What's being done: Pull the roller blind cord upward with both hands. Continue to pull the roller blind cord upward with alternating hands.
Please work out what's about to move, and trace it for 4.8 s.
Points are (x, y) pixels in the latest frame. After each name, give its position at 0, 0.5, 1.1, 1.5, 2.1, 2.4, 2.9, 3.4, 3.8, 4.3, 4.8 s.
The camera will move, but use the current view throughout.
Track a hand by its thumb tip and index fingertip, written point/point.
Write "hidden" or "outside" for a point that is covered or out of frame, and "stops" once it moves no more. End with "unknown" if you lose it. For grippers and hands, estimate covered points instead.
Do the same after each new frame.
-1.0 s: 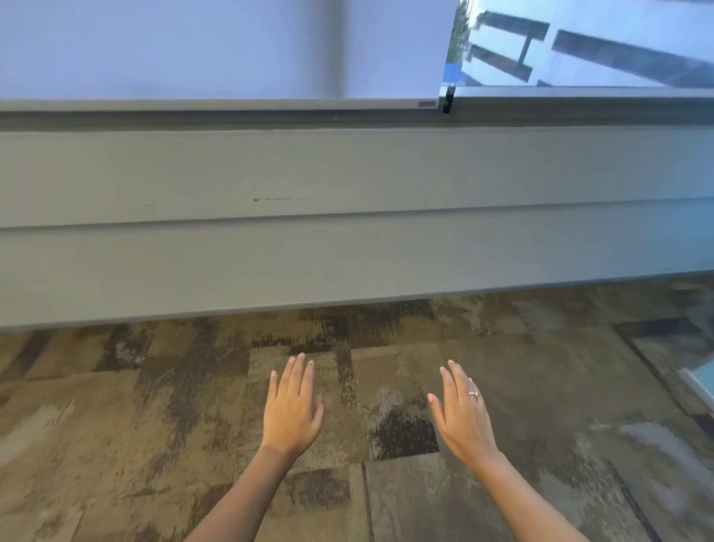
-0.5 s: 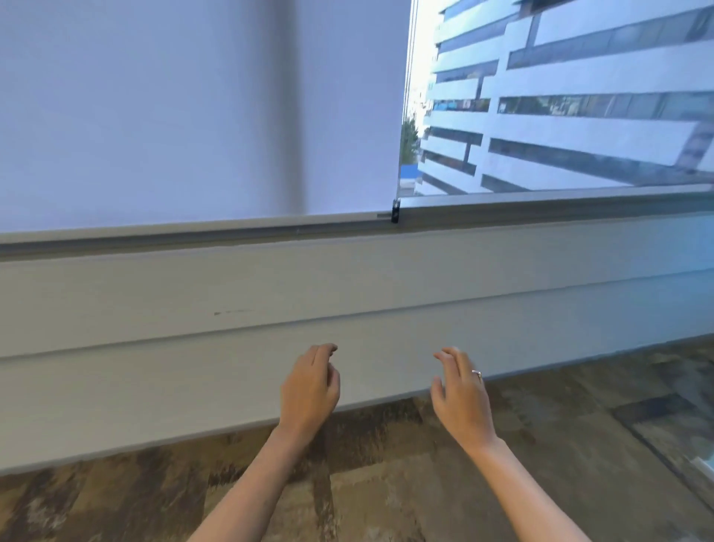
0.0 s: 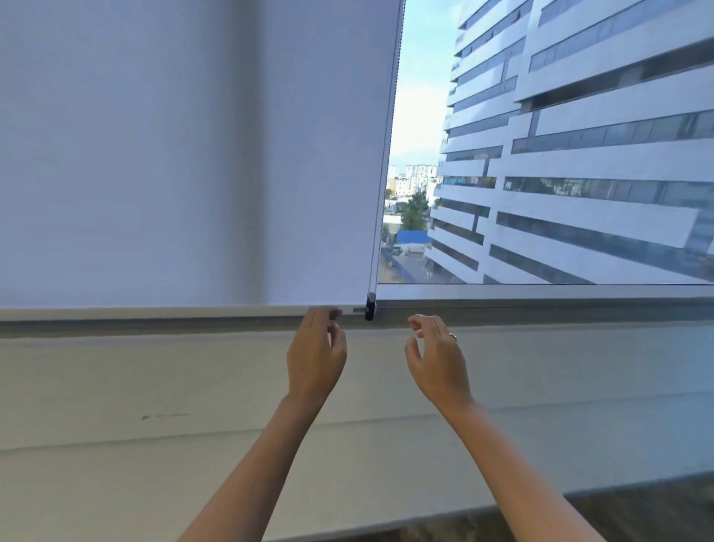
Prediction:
beaded blind cord with black weight: (386, 162) (386, 162) (388, 176) (390, 172) (402, 172) (408, 167) (415, 160) (420, 160) (421, 166) (420, 162) (425, 153)
white roller blind: (192, 156) (192, 156) (192, 156) (192, 156) (294, 165) (295, 152) (302, 135) (296, 112) (293, 102) (295, 89) (297, 49)
left hand: (331, 327)/(338, 315) (377, 259)/(373, 254) (396, 226)/(394, 234) (399, 232)/(397, 245) (390, 133)/(400, 137) (409, 96)/(413, 102) (413, 99)/(417, 106) (409, 165)/(414, 170) (408, 203)/(413, 207) (404, 134)/(409, 142) (415, 89)/(424, 88)
right hand: (413, 340)/(410, 324) (397, 264)/(403, 253) (395, 198)/(402, 195) (406, 143)/(403, 144) (407, 154)/(398, 159) (403, 203)/(396, 205) (396, 237)/(393, 238) (428, 103)/(421, 108) (424, 93)/(413, 88) (425, 120)/(416, 122) (402, 224)/(397, 228)

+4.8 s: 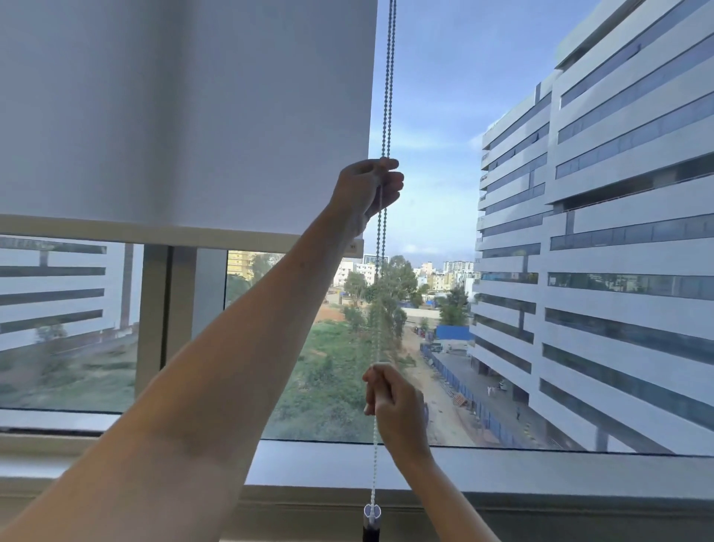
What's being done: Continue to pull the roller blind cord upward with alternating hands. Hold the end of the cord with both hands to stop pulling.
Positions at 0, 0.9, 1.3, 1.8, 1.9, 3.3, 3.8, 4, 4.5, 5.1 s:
beaded blind cord with black weight: (379, 268) (358, 257) (365, 251) (364, 240) (365, 246) (358, 278) (351, 302) (345, 315) (351, 344) (356, 357)
white roller blind: (186, 123) (177, 82) (161, 48) (152, 31) (154, 26) hidden hidden hidden hidden hidden
left hand: (385, 173)/(398, 172) (360, 287)/(371, 296) (353, 380)/(366, 392) (326, 306)/(352, 314) (329, 253)/(355, 262) (344, 262)/(358, 262) (353, 297)/(357, 300) (359, 371)/(345, 350) (350, 462)/(343, 498) (353, 464)/(346, 504)
right hand: (376, 376)/(363, 386) (385, 196)/(379, 198) (363, 171)/(354, 178) (374, 191)/(355, 192) (371, 215)/(354, 220) (351, 457)/(340, 458) (348, 462)/(362, 456) (338, 490)/(360, 474) (322, 517)/(332, 504) (329, 512)/(335, 508)

